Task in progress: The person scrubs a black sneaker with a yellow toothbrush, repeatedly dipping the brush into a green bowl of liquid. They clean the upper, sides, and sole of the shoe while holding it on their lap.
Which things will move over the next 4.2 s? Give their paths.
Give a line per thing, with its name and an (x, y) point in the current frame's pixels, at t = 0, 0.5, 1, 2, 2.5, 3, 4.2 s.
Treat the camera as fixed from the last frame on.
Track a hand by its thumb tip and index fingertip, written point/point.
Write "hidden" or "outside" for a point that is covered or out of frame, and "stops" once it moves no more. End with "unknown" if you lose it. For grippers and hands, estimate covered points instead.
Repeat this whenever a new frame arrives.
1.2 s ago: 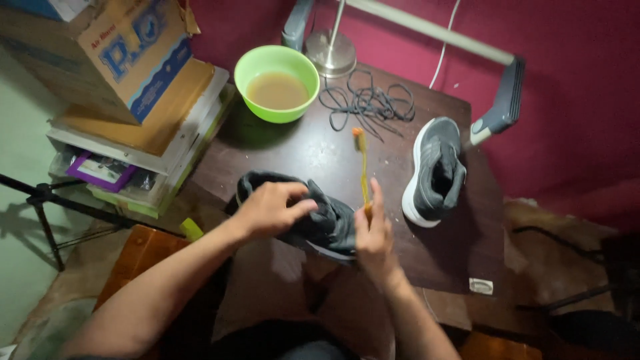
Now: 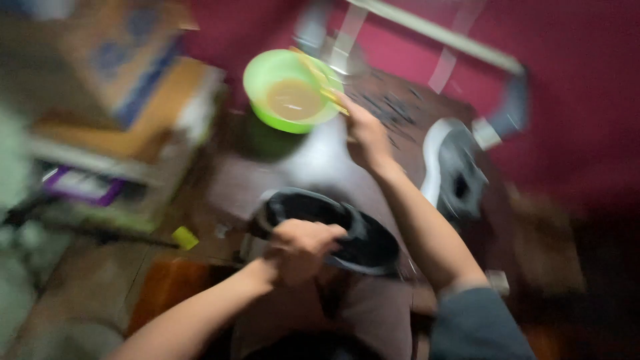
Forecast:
black sneaker with white sole: (325, 230) (340, 231) (339, 231) (338, 220) (338, 232) (338, 233) (323, 228)
yellow toothbrush: (320, 82) (328, 86) (326, 95) (413, 202) (378, 250) (383, 258) (372, 250)
left hand: (341, 244)/(343, 230) (338, 248)/(343, 231) (337, 245)/(344, 227) (346, 217)/(336, 229) (363, 258)/(359, 262) (366, 271)/(362, 271) (335, 282)/(338, 271)
right hand: (343, 123)/(336, 89) (350, 126)/(343, 101) (349, 126)/(338, 104) (427, 243)/(419, 212) (413, 298)/(399, 266) (420, 302)/(406, 271) (402, 289)/(390, 263)

